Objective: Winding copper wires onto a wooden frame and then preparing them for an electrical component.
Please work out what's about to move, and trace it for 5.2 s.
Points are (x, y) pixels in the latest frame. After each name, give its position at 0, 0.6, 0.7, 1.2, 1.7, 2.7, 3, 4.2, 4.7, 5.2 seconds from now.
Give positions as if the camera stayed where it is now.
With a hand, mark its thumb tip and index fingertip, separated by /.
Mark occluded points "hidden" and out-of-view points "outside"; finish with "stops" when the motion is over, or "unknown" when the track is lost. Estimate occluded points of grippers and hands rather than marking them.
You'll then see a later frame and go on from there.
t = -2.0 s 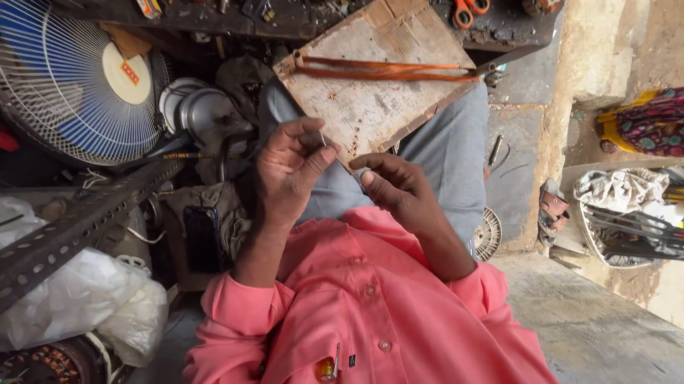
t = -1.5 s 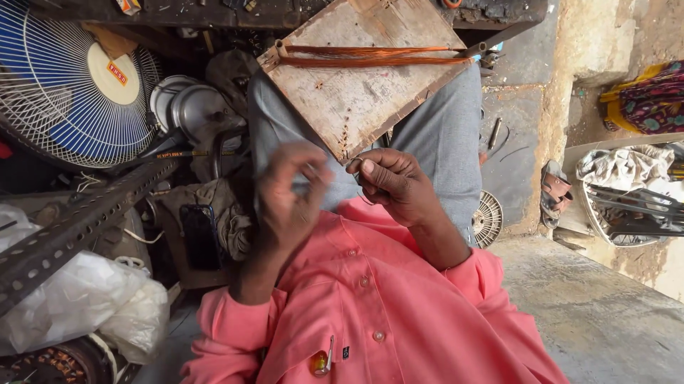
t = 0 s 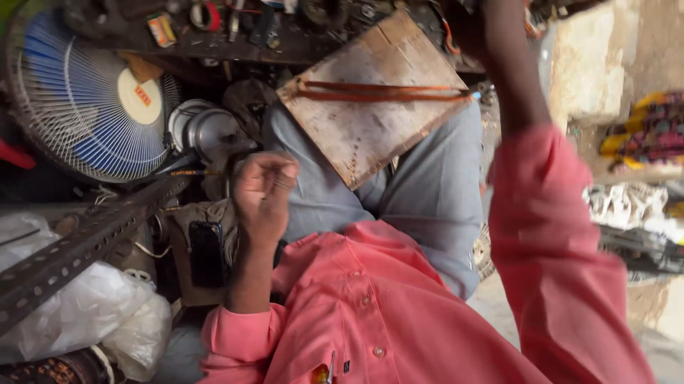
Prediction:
short thin wire piece: hidden (356, 184) (357, 183) (357, 183) (361, 186) (366, 188) (364, 187) (382, 160) (389, 164) (391, 158)
left hand: (292, 168)/(286, 165) (352, 188)/(344, 182) (349, 189)/(343, 185) (353, 182)/(346, 179) (362, 189)/(356, 183) (364, 193)/(362, 182) (362, 188)/(358, 179) (350, 107)/(344, 104) unknown

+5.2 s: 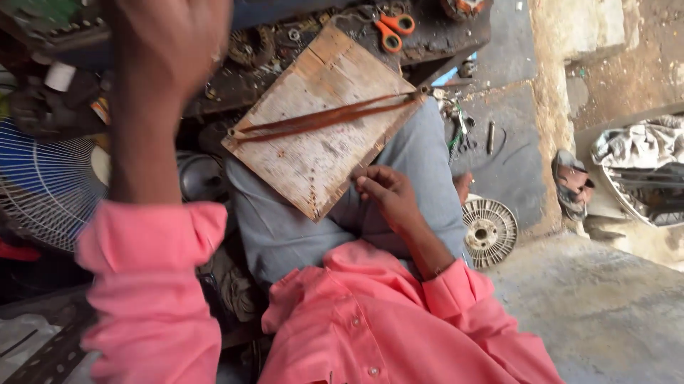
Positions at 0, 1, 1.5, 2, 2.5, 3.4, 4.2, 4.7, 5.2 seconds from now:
short thin wire piece: (356, 179) (419, 105) hidden hidden hidden hidden hidden hidden hidden
left hand: (230, 1)/(225, 4) (383, 98)/(390, 92) (395, 96)/(398, 97) (408, 120)/(410, 106) (378, 91)/(378, 87) (374, 103)/(372, 103) (376, 101)/(376, 99) (374, 101)/(388, 100) (404, 112)/(399, 108)
right hand: (361, 179)/(356, 176) (428, 102)/(429, 96) (432, 129)/(433, 121) (377, 187)/(372, 176) (406, 158)/(412, 142) (402, 98)/(401, 105) (399, 95)/(395, 100) (416, 120)/(424, 101) (419, 116)/(427, 105)

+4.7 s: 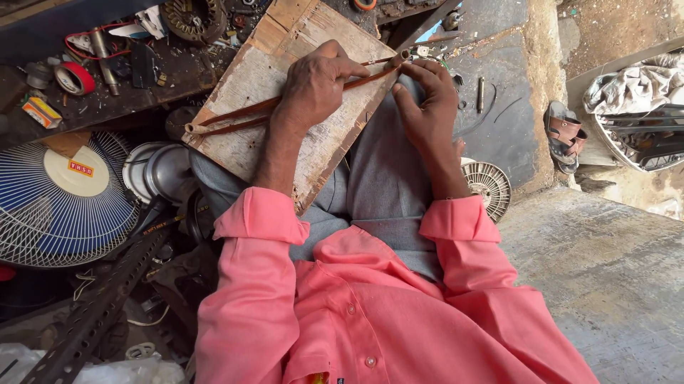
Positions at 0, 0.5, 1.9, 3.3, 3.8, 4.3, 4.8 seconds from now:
left hand: (349, 71)/(365, 69) (384, 81)/(378, 77) (369, 98)/(372, 80) (371, 106)/(373, 97) (370, 105)/(368, 97) (369, 105)/(368, 99) (363, 101)/(362, 101)
right hand: (398, 89)/(405, 67) (401, 85)/(409, 71) (379, 97)/(384, 86) outside outside unknown

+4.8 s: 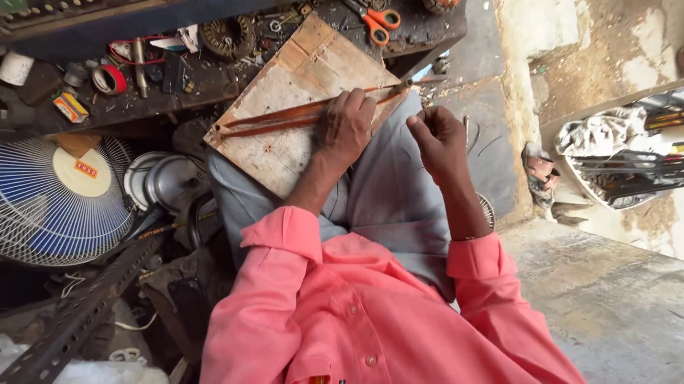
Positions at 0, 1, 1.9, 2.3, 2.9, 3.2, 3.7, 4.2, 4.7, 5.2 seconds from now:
left hand: (368, 112)/(367, 112) (372, 111)/(383, 86) (370, 107)/(378, 95) (370, 103)/(368, 101) (369, 101)/(370, 93) (365, 99)/(369, 85) (371, 102)/(370, 89) (379, 110)/(376, 106) (380, 107)/(376, 101) (370, 82)/(368, 80)
right hand: (413, 118)/(418, 125) (397, 125)/(398, 120) (390, 107)/(389, 97) (391, 103)/(376, 94) (393, 98)/(379, 96) (392, 92)/(390, 89) (383, 101)/(379, 94) (388, 100)/(384, 97) (388, 103)/(385, 99) (391, 117)/(381, 87)

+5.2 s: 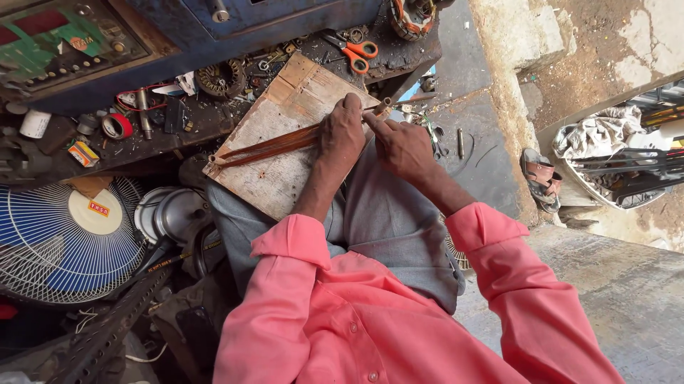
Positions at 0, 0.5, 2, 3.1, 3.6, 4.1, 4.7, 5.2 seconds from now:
left hand: (357, 108)/(355, 107) (347, 111)/(347, 102) (363, 130)/(360, 109) (362, 130)/(356, 129) (361, 129)/(353, 126) (360, 125)/(354, 122) (362, 120)/(358, 98) (360, 121)/(356, 103)
right hand: (379, 138)/(366, 112) (382, 124)/(364, 119) (372, 124)/(364, 120) (377, 115)/(379, 114) (380, 128)/(386, 123) (369, 128)/(363, 123) (371, 121)/(372, 120) (371, 124)/(371, 121)

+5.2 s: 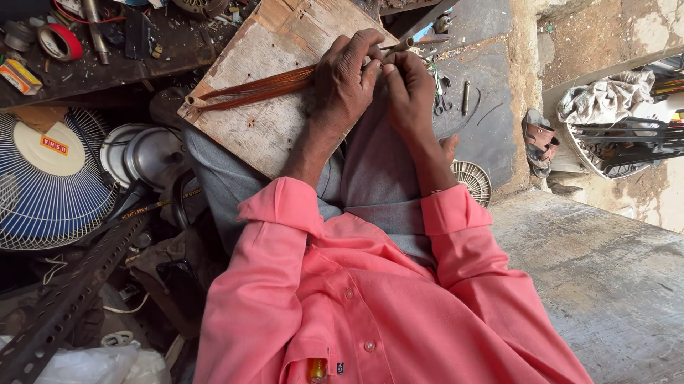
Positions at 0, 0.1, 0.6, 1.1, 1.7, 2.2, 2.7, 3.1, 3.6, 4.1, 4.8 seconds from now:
wooden winding board with copper coil: (286, 81) (288, 81) (289, 78) (292, 85) (301, 80) stops
left hand: (377, 63)/(377, 38) (375, 64)/(377, 41) (363, 53)/(366, 33) (374, 51)/(382, 16) (372, 43)/(399, 2) (382, 52)/(406, 20) (367, 39)/(379, 19) (366, 39)/(400, 9) (362, 49)/(386, 22) (361, 42)/(393, 8) (361, 43)/(375, 21)
right hand: (389, 67)/(389, 64) (390, 67)/(388, 65) (401, 67)/(402, 60) (393, 64)/(401, 50) (391, 62)/(402, 43) stops

